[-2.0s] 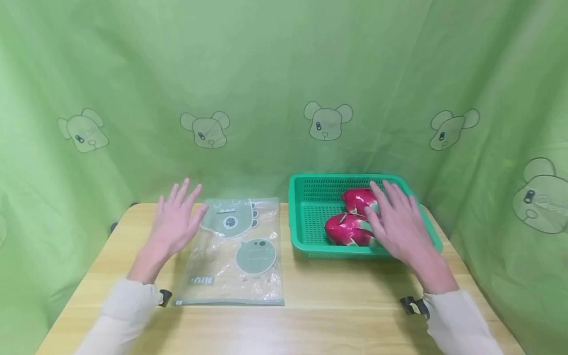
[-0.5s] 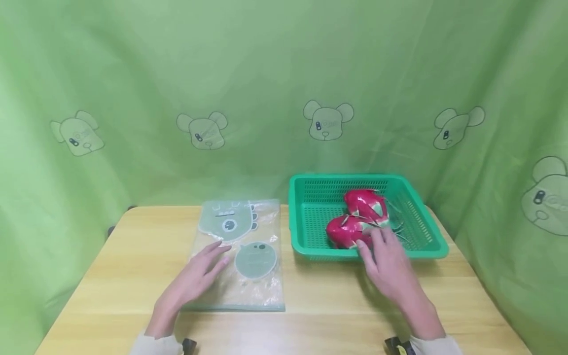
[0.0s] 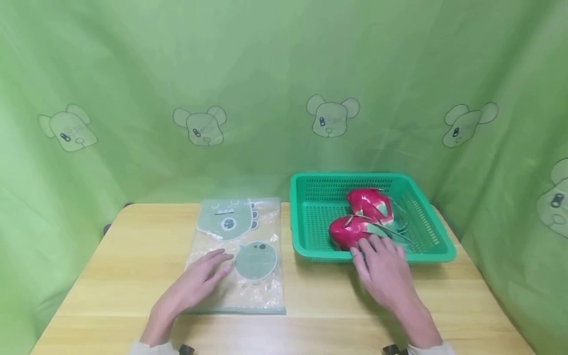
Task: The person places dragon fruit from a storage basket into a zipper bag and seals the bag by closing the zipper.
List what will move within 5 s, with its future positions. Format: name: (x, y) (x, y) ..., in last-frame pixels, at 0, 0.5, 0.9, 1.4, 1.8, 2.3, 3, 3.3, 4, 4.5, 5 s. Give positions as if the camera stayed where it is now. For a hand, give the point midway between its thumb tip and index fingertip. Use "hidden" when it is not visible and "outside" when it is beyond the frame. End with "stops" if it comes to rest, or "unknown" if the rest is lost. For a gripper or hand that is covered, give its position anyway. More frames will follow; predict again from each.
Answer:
clear zipper bag with green print: (235, 255) (235, 255) (235, 255) (234, 256) (235, 256) (237, 255) (238, 251) (239, 245) (212, 235) (183, 236) (152, 240)
left hand: (246, 260) (253, 283) (246, 296) (244, 289) (252, 281) (261, 273) (249, 254) (238, 244) (200, 228) (163, 227) (130, 234)

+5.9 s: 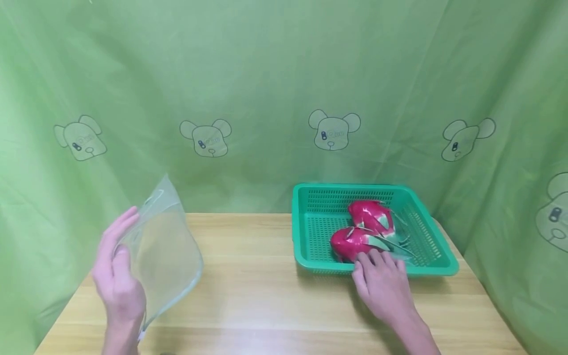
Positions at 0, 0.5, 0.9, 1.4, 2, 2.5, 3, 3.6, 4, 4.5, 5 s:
clear zipper bag with green print: (162, 252) (191, 240) (206, 236) (218, 248) (222, 246) (226, 243) (219, 243) (226, 241) (225, 241) (219, 238) (218, 237)
left hand: (146, 229) (185, 213) (212, 211) (228, 216) (210, 214) (215, 220) (201, 213) (207, 214) (209, 213) (205, 212) (206, 209)
right hand: (370, 265) (369, 263) (347, 258) (271, 248) (285, 236) (282, 222) (290, 224) (280, 229) (280, 233) (286, 237) (309, 231)

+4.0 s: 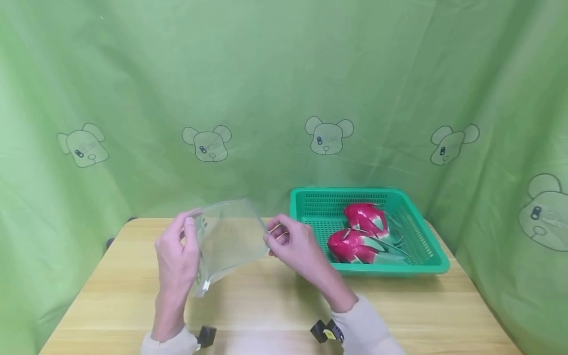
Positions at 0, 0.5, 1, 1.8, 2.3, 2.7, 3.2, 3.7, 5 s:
clear zipper bag with green print: (226, 242) (220, 239) (219, 238) (219, 239) (217, 239) (216, 237) stops
left hand: (211, 214) (207, 214) (207, 211) (206, 212) (204, 212) (203, 212) stops
right hand: (279, 234) (285, 237) (307, 231) (331, 224) (347, 224) (354, 228) (360, 235) (358, 241) (359, 248)

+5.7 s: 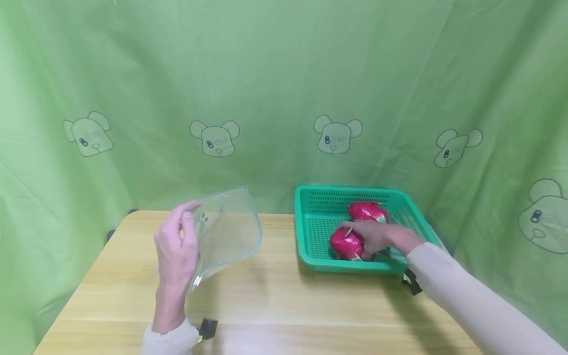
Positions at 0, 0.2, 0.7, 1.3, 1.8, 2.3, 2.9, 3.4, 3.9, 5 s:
pink dragon fruit: (353, 243) (353, 241) (359, 225) (366, 215) (373, 208) (374, 204) (384, 204) (384, 207) (384, 204) (398, 202)
right hand: (362, 245) (361, 243) (366, 224) (374, 210) (385, 201) (390, 199) (399, 199) (399, 202) (401, 201) (416, 205)

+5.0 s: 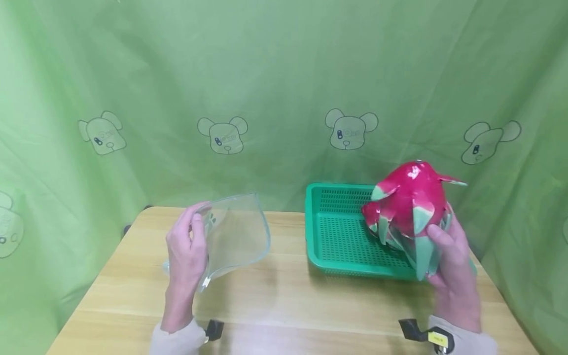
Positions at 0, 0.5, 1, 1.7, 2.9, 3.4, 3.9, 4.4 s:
pink dragon fruit: (416, 204) (431, 199) (412, 206) (389, 213) (369, 219) (364, 220) (356, 221) (348, 223)
left hand: (219, 209) (219, 209) (223, 210) (225, 210) (225, 210) (227, 210) (230, 210) (233, 210)
right hand: (437, 208) (449, 200) (431, 213) (415, 219) (397, 224) (393, 225) (385, 226) (378, 227)

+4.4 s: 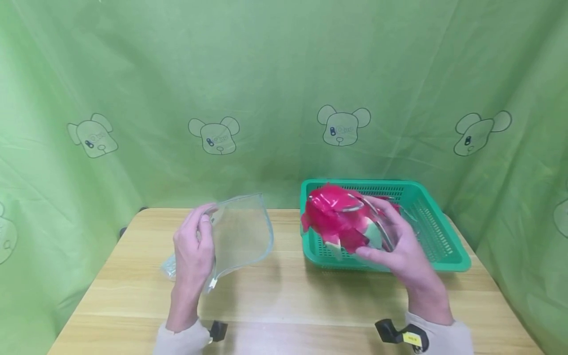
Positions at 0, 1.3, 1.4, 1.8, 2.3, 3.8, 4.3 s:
pink dragon fruit: (342, 219) (321, 225) (320, 224) (315, 226) (309, 227) (286, 227) (273, 226)
right hand: (371, 223) (350, 227) (349, 227) (344, 228) (338, 229) (315, 228) (302, 229)

